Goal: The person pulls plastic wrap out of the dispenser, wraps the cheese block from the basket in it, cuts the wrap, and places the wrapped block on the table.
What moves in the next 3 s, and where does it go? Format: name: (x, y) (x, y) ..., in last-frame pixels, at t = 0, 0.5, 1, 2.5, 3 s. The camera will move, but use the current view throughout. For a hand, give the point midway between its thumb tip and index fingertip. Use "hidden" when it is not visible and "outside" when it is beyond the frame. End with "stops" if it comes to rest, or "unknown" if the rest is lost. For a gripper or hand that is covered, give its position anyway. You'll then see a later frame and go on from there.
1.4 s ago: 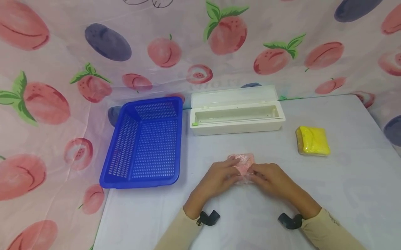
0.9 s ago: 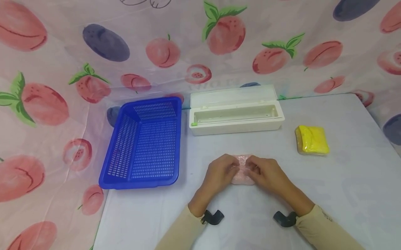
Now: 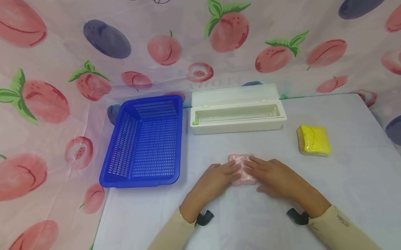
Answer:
pink block in plastic wrap: (242, 169) (242, 169) (242, 171) (281, 144) (286, 139)
left hand: (238, 176) (238, 170) (240, 169) (275, 144) (282, 146)
right hand: (250, 177) (248, 171) (248, 171) (292, 145) (295, 144)

